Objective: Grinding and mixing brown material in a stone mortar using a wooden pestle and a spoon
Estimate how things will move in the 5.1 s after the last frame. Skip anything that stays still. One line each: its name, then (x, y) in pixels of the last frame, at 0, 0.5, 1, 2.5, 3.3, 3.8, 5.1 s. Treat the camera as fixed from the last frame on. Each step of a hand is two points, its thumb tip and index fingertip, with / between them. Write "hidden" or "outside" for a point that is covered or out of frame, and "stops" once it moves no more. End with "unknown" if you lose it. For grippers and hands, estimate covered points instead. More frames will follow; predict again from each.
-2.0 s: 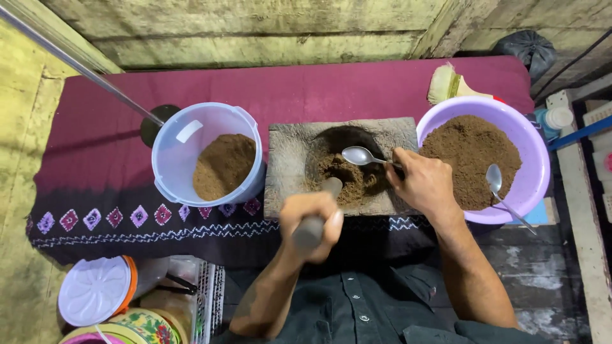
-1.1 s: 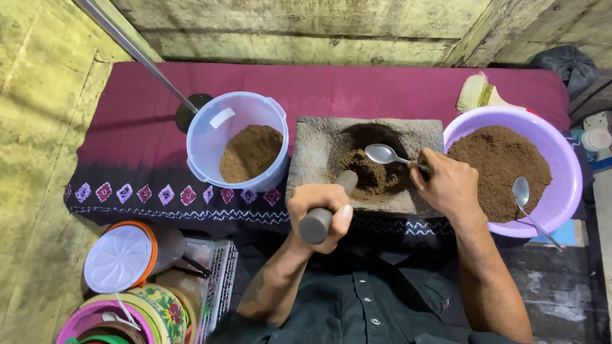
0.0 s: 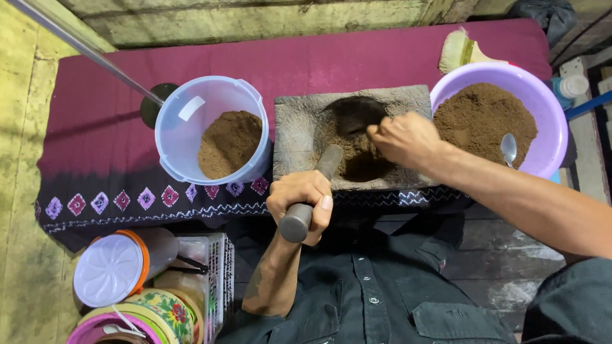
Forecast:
dark wooden pestle: (313, 188) (313, 189) (314, 190) (342, 166) (335, 175) (323, 172) (337, 169)
metal spoon: (367, 132) (371, 143) (381, 132) (400, 141) (393, 143) (387, 125) (388, 127)
left hand: (331, 192)/(320, 216) (329, 195)/(317, 219) (330, 193)/(319, 217) (370, 157)/(356, 182) (359, 169)/(346, 192) (341, 168)/(332, 190) (360, 164)/(349, 186)
right hand: (387, 138)/(389, 135) (393, 144)/(399, 146) (402, 128)/(406, 130) (410, 146)/(421, 148) (405, 150)/(413, 143) (403, 135)/(402, 128) (401, 139)/(407, 136)

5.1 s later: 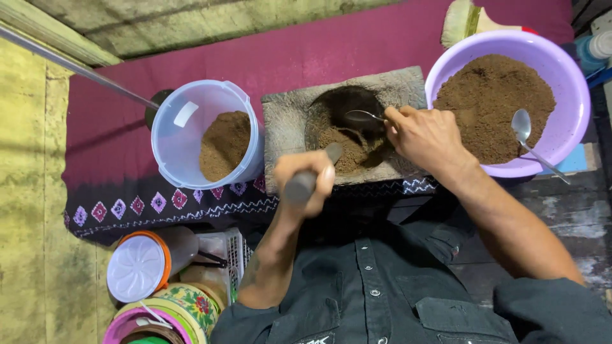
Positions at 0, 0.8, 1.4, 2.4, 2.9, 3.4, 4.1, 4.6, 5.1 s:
dark wooden pestle: (317, 170) (343, 178) (340, 181) (423, 152) (405, 156) (425, 168) (346, 168) (339, 165) (444, 167)
metal spoon: (377, 118) (373, 124) (319, 127) (336, 119) (313, 124) (316, 123) (314, 126) (313, 127) (342, 104)
left hand: (333, 167)/(326, 189) (370, 184)/(358, 201) (312, 137)/(313, 122) (344, 120)/(345, 115) (310, 130)/(317, 124) (311, 128)/(317, 124) (308, 129)/(315, 125) (308, 130)/(314, 125) (346, 109)/(346, 107)
right hand: (391, 129)/(397, 125) (389, 131)/(391, 124) (331, 132)/(324, 123) (430, 177)/(426, 167) (391, 148)/(388, 154) (376, 163)/(393, 178) (316, 172)/(339, 190) (307, 172)/(328, 188) (440, 185)/(460, 195)

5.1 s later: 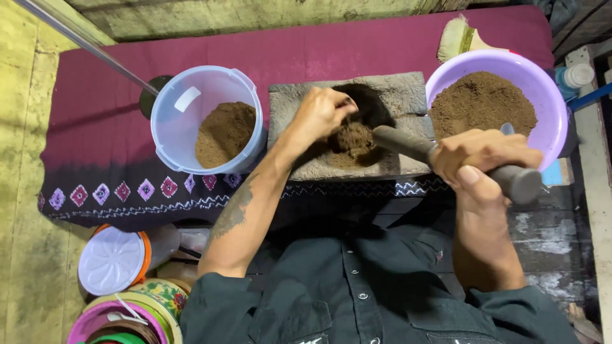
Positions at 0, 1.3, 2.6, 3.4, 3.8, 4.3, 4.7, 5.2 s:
dark wooden pestle: (451, 161) (374, 160) (429, 147) (383, 159) (384, 166) (430, 165) (438, 161) (406, 160)
metal spoon: (348, 103) (320, 120) (323, 118) (316, 121) (316, 122) (347, 115) (344, 127) (325, 120)
left hand: (352, 108)/(351, 107) (313, 126)/(321, 122) (318, 128)/(321, 115) (310, 125)/(319, 118) (312, 126)/(318, 120) (350, 114)/(354, 110) (334, 129)/(350, 119) (320, 129)/(326, 121)
right hand: (455, 169)/(472, 181) (355, 155)/(375, 176) (416, 139)/(452, 159) (369, 154)/(379, 173) (365, 167)/(369, 178) (420, 174)/(439, 189) (427, 163)/(454, 176) (393, 154)/(415, 175)

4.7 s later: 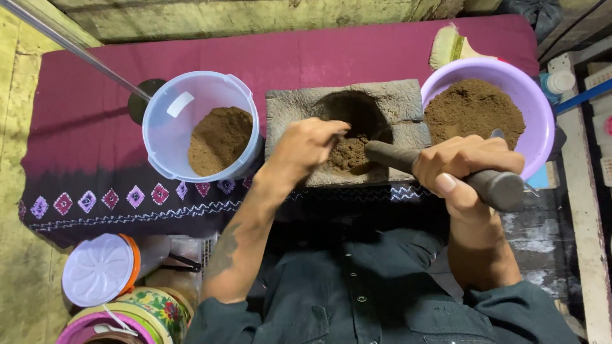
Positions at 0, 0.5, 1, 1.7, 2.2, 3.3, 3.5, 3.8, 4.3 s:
dark wooden pestle: (440, 171) (406, 168) (395, 173) (394, 178) (430, 183) (404, 161) (428, 173) (385, 171) (371, 174)
metal spoon: (341, 133) (323, 126) (320, 126) (318, 125) (325, 120) (318, 129) stops
left hand: (332, 136)/(348, 126) (317, 135)/(323, 126) (313, 131)/(322, 123) (312, 133)/(319, 124) (324, 117)/(329, 107) (315, 137)/(320, 129) (312, 136)/(318, 129) (310, 135)/(318, 130) (311, 131)/(314, 129)
right hand: (435, 177)/(460, 189) (397, 165)/(417, 185) (387, 174)/(396, 192) (392, 194)/(405, 210) (431, 201)/(445, 211) (402, 154)/(411, 172) (431, 175)/(442, 195) (378, 168)/(394, 188) (360, 179)/(378, 195)

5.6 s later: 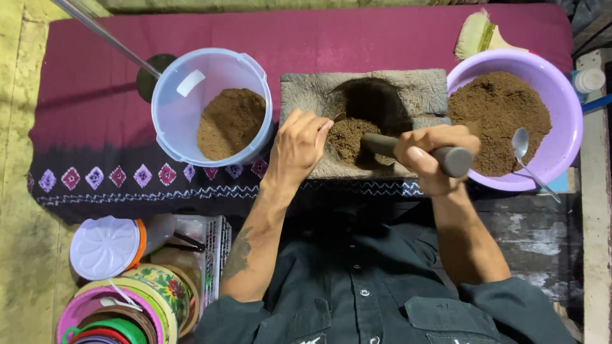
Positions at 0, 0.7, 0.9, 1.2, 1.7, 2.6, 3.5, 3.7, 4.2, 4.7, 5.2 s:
dark wooden pestle: (414, 152) (421, 176) (388, 170) (436, 181) (459, 182) (434, 178) (420, 185) (397, 175) (476, 183) (412, 161) (403, 175)
metal spoon: (331, 120) (332, 120) (332, 121) (334, 117) (380, 123) (332, 121) (329, 119) (333, 111) (387, 114) (329, 122) (328, 124)
left hand: (328, 123)/(329, 125) (329, 125)/(327, 125) (329, 126)/(327, 124) (332, 113)/(324, 124) (365, 115)/(368, 131) (330, 124)/(327, 128) (327, 116)/(321, 128) (329, 112)/(324, 119) (374, 111)/(377, 121) (324, 125)/(325, 128) (326, 123)/(320, 134)
right hand: (408, 146)/(419, 168) (409, 182)/(433, 199) (372, 175)/(394, 192) (428, 191)/(458, 206) (455, 188)/(479, 206) (425, 189)/(443, 211) (409, 191)/(444, 206) (387, 180)/(404, 195) (471, 191)/(497, 202) (400, 158)/(417, 180) (397, 173)/(410, 195)

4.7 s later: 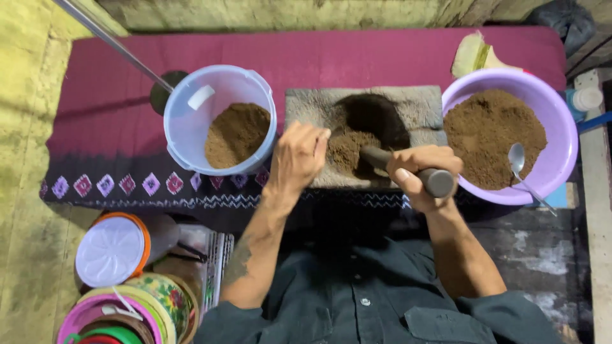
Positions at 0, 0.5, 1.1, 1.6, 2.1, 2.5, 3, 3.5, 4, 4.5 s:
dark wooden pestle: (404, 169) (396, 182) (390, 180) (385, 176) (459, 194) (436, 170) (439, 182) (414, 187) (398, 183) (453, 187)
metal spoon: (329, 134) (329, 136) (324, 135) (326, 133) (385, 118) (339, 131) (327, 130) (329, 132) (328, 130) (385, 126)
left hand: (325, 137)/(326, 140) (326, 135)/(321, 145) (323, 135)/(323, 133) (324, 136)/(325, 131) (372, 127)/(386, 132) (336, 134)/(339, 128) (324, 136)/(329, 131) (324, 138)/(330, 132) (325, 132)/(326, 136) (386, 128)/(376, 139)
right hand: (393, 166)/(409, 188) (390, 180)/(403, 202) (380, 180)/(399, 198) (373, 185)/(388, 200) (458, 215)/(472, 224) (423, 173)/(451, 191) (449, 185)/(460, 208) (411, 193)/(431, 209) (389, 191)/(407, 207) (462, 207)/(471, 217)

